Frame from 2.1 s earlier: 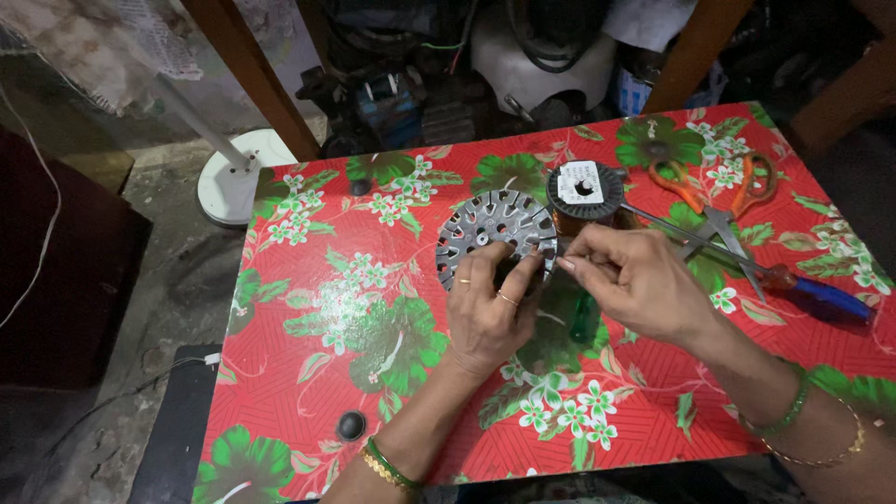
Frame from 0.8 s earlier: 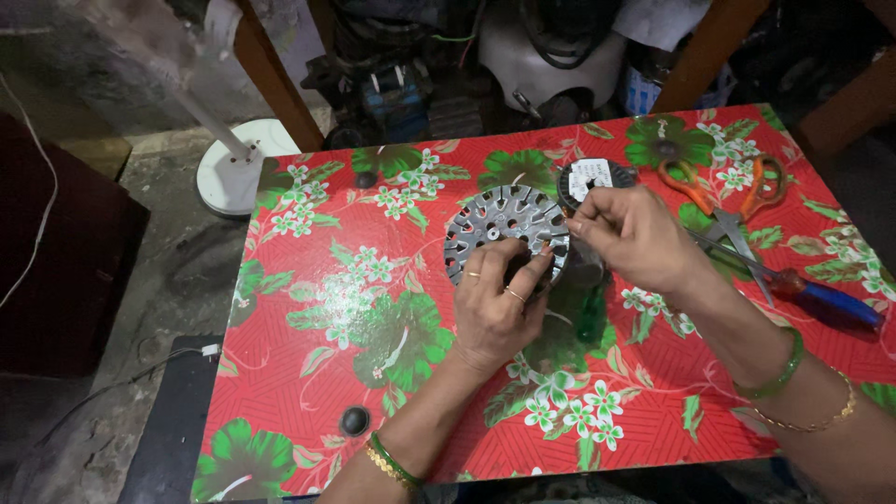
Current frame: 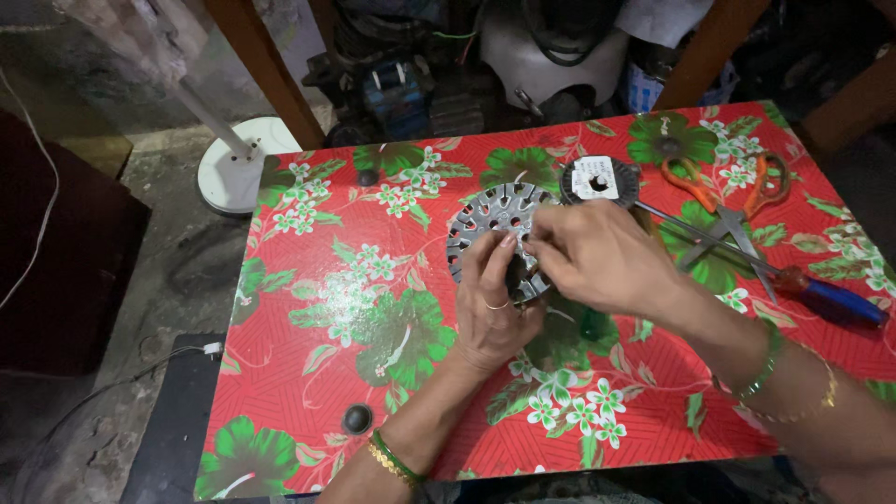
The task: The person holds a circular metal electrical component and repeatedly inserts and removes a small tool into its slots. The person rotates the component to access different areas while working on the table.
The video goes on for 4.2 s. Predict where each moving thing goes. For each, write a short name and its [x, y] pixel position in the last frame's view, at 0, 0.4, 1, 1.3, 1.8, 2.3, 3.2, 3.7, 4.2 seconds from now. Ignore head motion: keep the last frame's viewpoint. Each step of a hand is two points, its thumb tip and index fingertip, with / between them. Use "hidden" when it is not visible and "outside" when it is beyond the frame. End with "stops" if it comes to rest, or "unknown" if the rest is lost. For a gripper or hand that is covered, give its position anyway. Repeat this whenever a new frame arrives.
thin copper wire strand: [525, 244] [564, 267] [572, 280] [575, 281] [565, 266] [576, 212] [528, 238] [567, 260] [565, 279]
left hand: [538, 285]/[510, 236] [541, 285]/[546, 249] [537, 282]/[548, 248] [539, 282]/[548, 249] [535, 282]/[540, 259] [537, 284]/[547, 246] [535, 287]/[508, 232] [537, 280]/[547, 246] [539, 284]/[547, 251]
right hand: [533, 247]/[548, 242] [582, 275]/[581, 272] [585, 287]/[592, 295] [589, 291]/[595, 300] [569, 268]/[564, 270] [587, 215]/[596, 223] [537, 242]/[554, 238] [583, 270]/[585, 269] [581, 293]/[579, 290]

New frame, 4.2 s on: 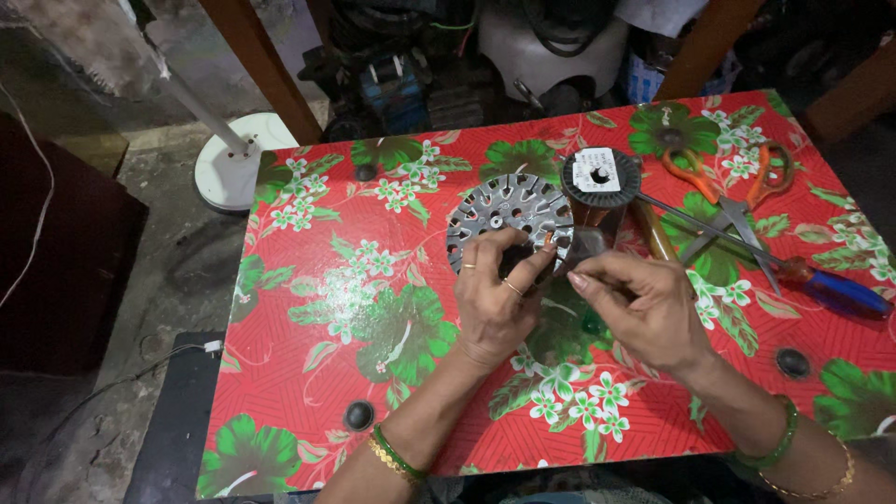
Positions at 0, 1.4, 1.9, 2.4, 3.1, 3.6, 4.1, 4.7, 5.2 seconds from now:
thin copper wire strand: [566, 273] [572, 209] [531, 230] [566, 260] [580, 218] [571, 217] [546, 250] [570, 274] [579, 224]
left hand: [540, 278]/[548, 244] [545, 274]/[552, 242] [538, 276]/[519, 229] [546, 278]/[551, 240] [545, 277]/[551, 243] [545, 275]/[554, 242] [539, 277]/[527, 220] [541, 279]/[551, 246] [548, 278]/[552, 244]
right hand: [582, 286]/[580, 283] [580, 213]/[587, 225] [541, 229]/[556, 226] [582, 271]/[584, 267] [588, 221]/[590, 223] [583, 221]/[597, 219] [552, 258]/[566, 249] [577, 279]/[583, 285] [585, 225]/[588, 220]

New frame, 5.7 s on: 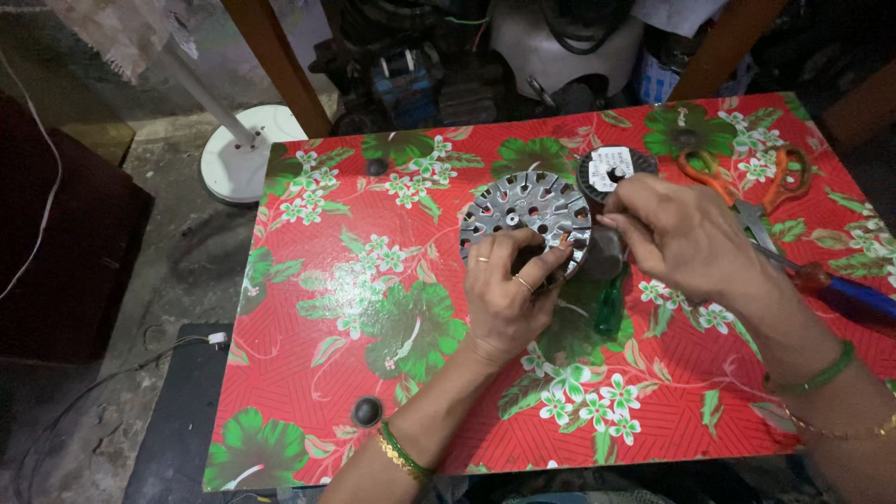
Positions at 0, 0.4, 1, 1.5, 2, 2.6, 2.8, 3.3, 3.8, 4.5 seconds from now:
thin copper wire strand: [595, 217] [587, 216] [559, 228] [554, 229] [577, 227] [597, 229] [601, 239] [598, 232] [588, 229] [540, 220]
left hand: [558, 275]/[565, 245] [562, 273]/[567, 244] [552, 273]/[535, 215] [555, 275]/[530, 215] [558, 271]/[534, 216] [559, 271]/[538, 221] [554, 272]/[536, 222] [578, 265]/[557, 229] [573, 266]/[548, 229] [557, 273]/[524, 215]
right hand: [609, 225]/[620, 215] [597, 224]/[613, 217] [572, 228]/[582, 214] [568, 228]/[583, 208] [602, 232]/[596, 216] [617, 232]/[620, 213] [608, 247]/[620, 235] [607, 236]/[623, 232] [604, 242]/[610, 226] [560, 241]/[558, 229]

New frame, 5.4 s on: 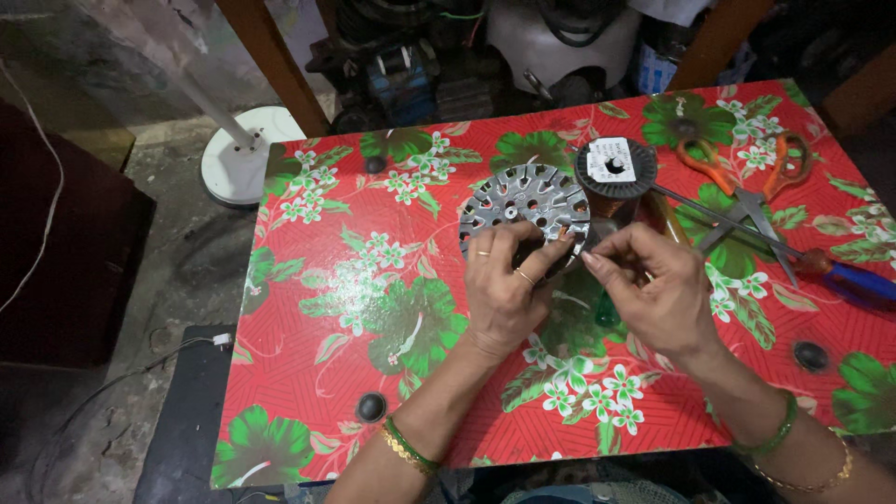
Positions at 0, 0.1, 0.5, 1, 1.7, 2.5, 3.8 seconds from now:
thin copper wire strand: [580, 253] [579, 258] [579, 263] [590, 251] [596, 218] [595, 220] [562, 249]
right hand: [590, 258]/[600, 258] [590, 265]/[600, 264] [589, 272]/[594, 275] [602, 256]/[606, 260] [601, 222]/[600, 213] [619, 223]/[624, 213] [569, 257]/[573, 243]

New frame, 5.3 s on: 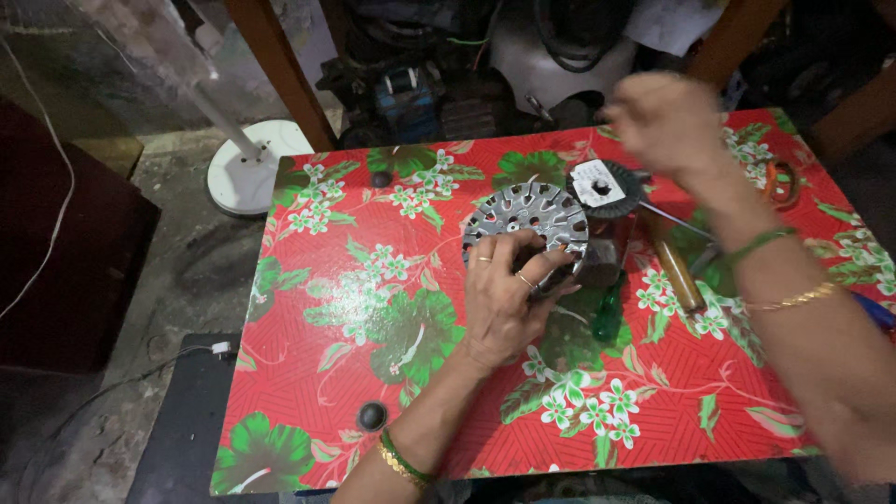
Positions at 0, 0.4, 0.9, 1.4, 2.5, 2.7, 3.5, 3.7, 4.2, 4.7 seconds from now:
thin copper wire strand: hidden hidden hidden hidden hidden hidden [571, 287] [569, 294] [589, 246] [585, 242]
left hand: [575, 286]/[566, 250] [572, 286]/[563, 251] [572, 288]/[565, 251] [574, 286]/[558, 256] [569, 288]/[550, 260] [569, 286]/[551, 259] [551, 289]/[550, 256] [548, 288]/[548, 259] [550, 291]/[563, 250] [551, 292]/[559, 248]
right hand: [580, 100]/[600, 93] [610, 80]/[580, 159] [744, 78]/[776, 35] [709, 40]/[698, 47] [720, 351]/[760, 280] unknown

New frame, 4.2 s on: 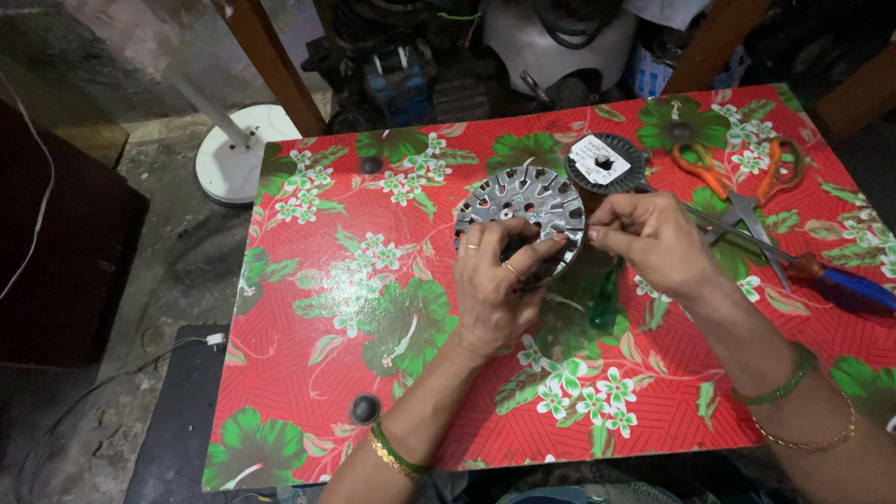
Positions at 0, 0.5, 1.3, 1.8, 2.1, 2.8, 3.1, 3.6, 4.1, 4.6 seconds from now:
thin copper wire strand: [587, 231] [582, 228] [559, 225] [564, 261] [580, 259] [592, 228] [593, 208] [541, 222] [561, 272] [584, 265]
left hand: [547, 278]/[559, 237] [547, 280]/[555, 234] [565, 277]/[535, 213] [567, 282]/[560, 233] [570, 278]/[558, 238] [564, 280]/[560, 241] [564, 282]/[560, 241] [564, 278]/[529, 234] [567, 283]/[560, 242] [571, 277]/[563, 246]
right hand: [592, 237]/[590, 239] [590, 231]/[598, 237] [568, 227]/[579, 229] [570, 270]/[573, 261] [594, 271]/[599, 276] [604, 228]/[609, 234] [602, 214]/[612, 221] [548, 223]/[567, 215] [570, 277]/[574, 267] [592, 272]/[594, 278]

